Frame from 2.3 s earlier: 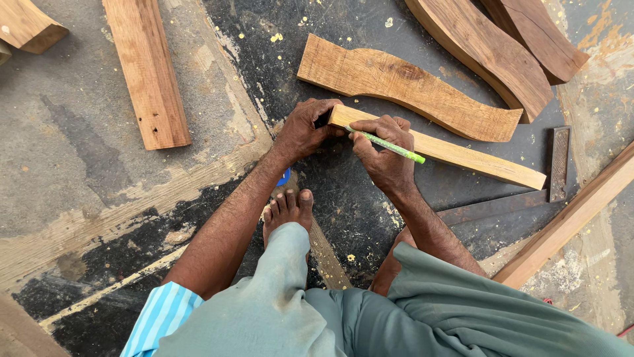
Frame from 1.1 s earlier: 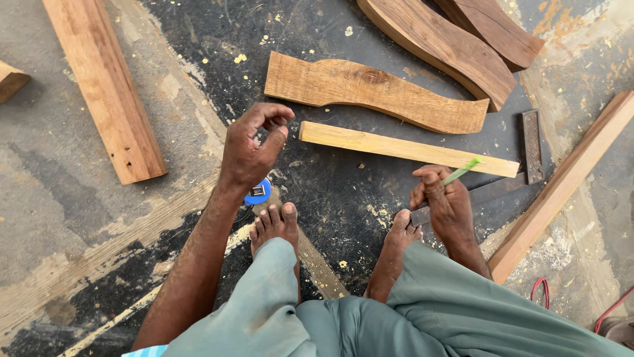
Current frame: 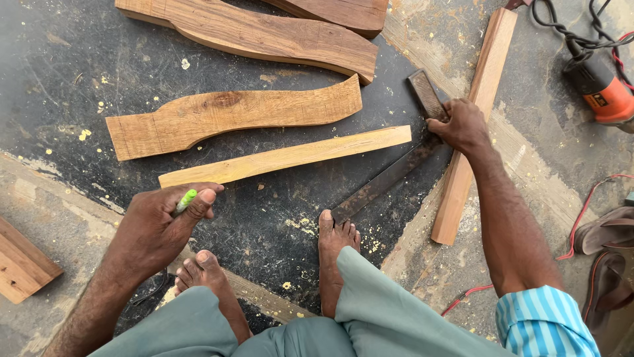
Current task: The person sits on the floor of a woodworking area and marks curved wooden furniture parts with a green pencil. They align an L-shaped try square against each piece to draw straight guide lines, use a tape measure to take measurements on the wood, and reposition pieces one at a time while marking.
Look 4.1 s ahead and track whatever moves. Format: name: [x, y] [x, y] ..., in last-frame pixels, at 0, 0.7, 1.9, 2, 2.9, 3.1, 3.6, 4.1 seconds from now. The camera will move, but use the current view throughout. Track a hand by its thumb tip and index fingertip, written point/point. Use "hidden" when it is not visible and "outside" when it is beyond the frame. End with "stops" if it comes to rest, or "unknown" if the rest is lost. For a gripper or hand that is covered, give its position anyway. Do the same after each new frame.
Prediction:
green pencil: [184, 202] [255, 140] [399, 183] [400, 178] [396, 177] [397, 177] [414, 177] [392, 163]
metal L-shaped try square: [408, 161] [378, 194] [415, 171] [416, 169] [415, 167] [416, 167] [411, 167] [408, 158]
left hand: [208, 197]/[215, 195] [298, 104]/[284, 84] [352, 132]/[363, 109] [351, 156]/[367, 118] [334, 160]/[347, 124] [333, 161]/[346, 125] [334, 161]/[349, 125] [338, 161]/[352, 126]
right hand: [429, 124]/[442, 120] [278, 158]/[262, 119] [383, 174]/[387, 165] [384, 171]/[388, 162] [383, 168]/[386, 160] [383, 168]/[385, 159] [405, 163]/[404, 154] [382, 154]/[386, 145]

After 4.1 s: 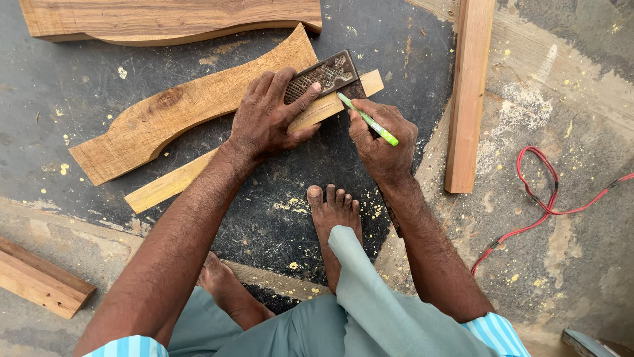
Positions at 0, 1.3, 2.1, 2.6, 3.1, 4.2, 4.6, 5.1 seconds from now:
green pencil: [368, 119] [382, 142] [375, 145] [372, 146] [372, 147] [330, 138] [320, 139] [362, 148]
metal L-shaped try square: [363, 117] [353, 133] [345, 135] [345, 135] [344, 135] [342, 124] [337, 110] [323, 123]
left hand: [317, 129]/[318, 85] [305, 135]/[304, 87] [299, 136]/[296, 90] [297, 136]/[295, 91] [297, 138]/[293, 90] [300, 136]/[297, 92] [300, 138]/[297, 92] [274, 125]/[268, 55]
right hand: [353, 112]/[356, 100] [368, 139]/[365, 128] [362, 144]/[359, 132] [360, 145]/[356, 134] [358, 146]/[355, 135] [320, 132]/[319, 117] [313, 137]/[313, 120] [333, 154]/[339, 134]

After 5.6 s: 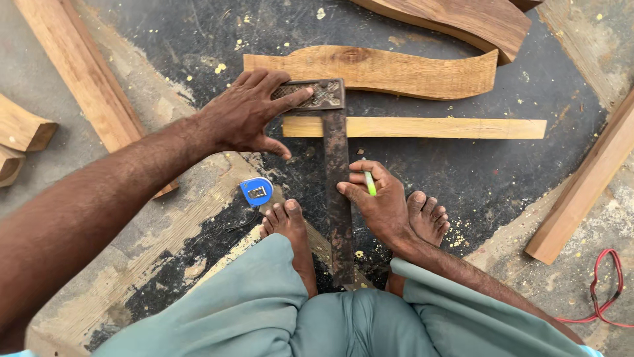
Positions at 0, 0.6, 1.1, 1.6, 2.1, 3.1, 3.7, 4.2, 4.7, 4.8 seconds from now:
green pencil: [369, 179] [370, 166] [367, 167] [366, 168] [350, 165] [399, 151] [361, 165] [356, 164] [356, 156] [356, 155]
metal L-shaped try square: [337, 161] [350, 166] [348, 166] [347, 168] [348, 168] [351, 168] [328, 176] stops
left hand: [286, 165]/[310, 94] [305, 147]/[327, 100] [304, 148]/[324, 104] [302, 149]/[321, 105] [306, 152]/[325, 107] [308, 153]/[326, 104] [300, 163]/[314, 111] [298, 158]/[309, 112] [302, 156]/[309, 111] [304, 156]/[311, 111]
right hand: [342, 188]/[351, 168] [349, 162]/[351, 146] [347, 162]/[353, 141] [349, 166]/[363, 148] [339, 159]/[342, 146] [379, 158]/[380, 161] [332, 177]/[336, 161] [329, 176]/[331, 161] [328, 161]/[332, 151] [327, 161]/[329, 152]

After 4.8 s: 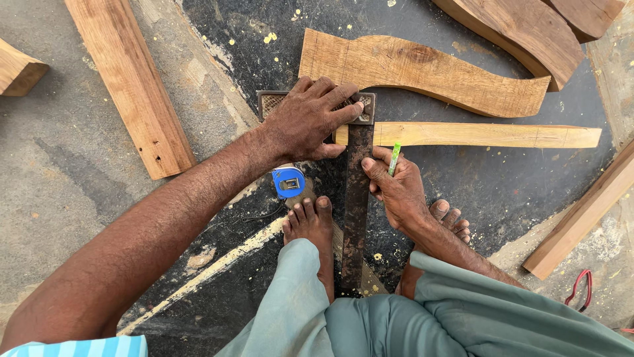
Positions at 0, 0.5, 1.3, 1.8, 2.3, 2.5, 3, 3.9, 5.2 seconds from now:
green pencil: [394, 161] [395, 159] [398, 152] [364, 171] [350, 170] [350, 176] [460, 125] [448, 104] [414, 107]
metal L-shaped try square: [358, 175] [358, 173] [359, 172] [359, 172] [358, 172] [359, 172] [342, 158] [204, 3] [198, 42]
light curved wooden piece: [468, 134] [468, 134] [468, 134] [468, 134] [468, 134] [468, 134] [454, 135] [446, 84] [446, 84]
left hand: [338, 153]/[357, 108] [338, 153]/[357, 104] [340, 150]/[359, 102] [341, 151]/[360, 100] [345, 152]/[361, 102] [343, 154]/[362, 102] [291, 122]/[317, 54] [223, 48]/[214, 58] [223, 68]/[215, 76]
right hand: [366, 162]/[362, 152] [366, 162]/[369, 148] [377, 155]/[373, 159] [351, 166]/[356, 152] [341, 164]/[345, 152] [342, 172]/[346, 165] [458, 143]/[449, 122] [451, 99]/[428, 91] [380, 104]/[380, 98]

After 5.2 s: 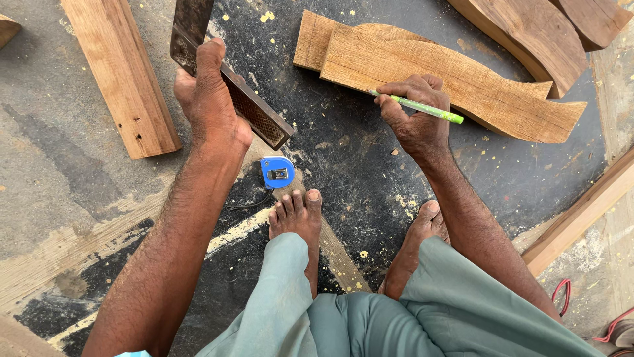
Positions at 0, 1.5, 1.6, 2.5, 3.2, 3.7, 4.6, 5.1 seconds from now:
green pencil: [415, 105] [387, 87] [386, 88] [457, 134] [414, 134] [419, 119] [403, 95] [404, 94]
metal L-shaped try square: [192, 15] [196, 23] [198, 23] [348, 24] [363, 25] [361, 31] [369, 22] [373, 19]
left hand: [217, 46]/[209, 54] [220, 50]/[212, 56] [220, 49]/[213, 60] [331, 99]/[319, 84] [364, 93]/[359, 85] [352, 94]/[351, 93] [357, 92]/[342, 87] [363, 88]/[313, 59]
right hand: [380, 99]/[380, 93] [354, 82]/[351, 76] [353, 83]/[350, 78] [403, 157]/[418, 98] [389, 136]/[395, 104] [389, 142]/[395, 97] [376, 91]/[369, 79] [377, 91]/[369, 78]

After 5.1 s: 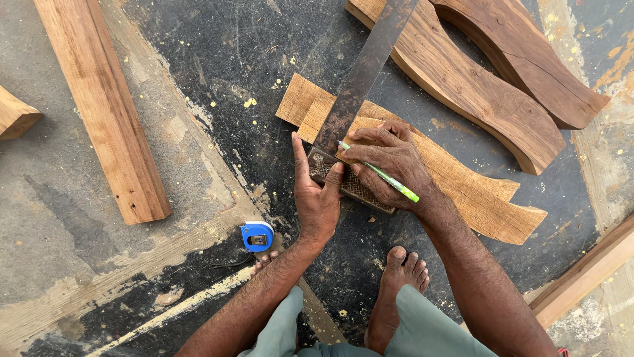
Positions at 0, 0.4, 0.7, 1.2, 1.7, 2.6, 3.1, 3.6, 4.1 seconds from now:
green pencil: [378, 172] [380, 172] [381, 171] [380, 171] [376, 173] [407, 153] [385, 142] [394, 118] [410, 102]
metal L-shaped try square: [349, 103] [351, 103] [351, 103] [351, 104] [350, 105] [352, 105] [358, 100] [363, 92] [366, 90]
left hand: [339, 164]/[294, 135] [342, 169]/[317, 137] [341, 169]/[318, 138] [341, 168]/[318, 137] [338, 168]/[315, 137] [343, 164]/[319, 134] [348, 159]/[327, 131] stops
right hand: [353, 168]/[346, 154] [352, 169]/[346, 156] [353, 168]/[347, 154] [354, 168]/[347, 155] [352, 168]/[344, 156] [375, 148]/[364, 141] [358, 154]/[358, 146] [372, 124]/[374, 115] [384, 112]/[381, 116]

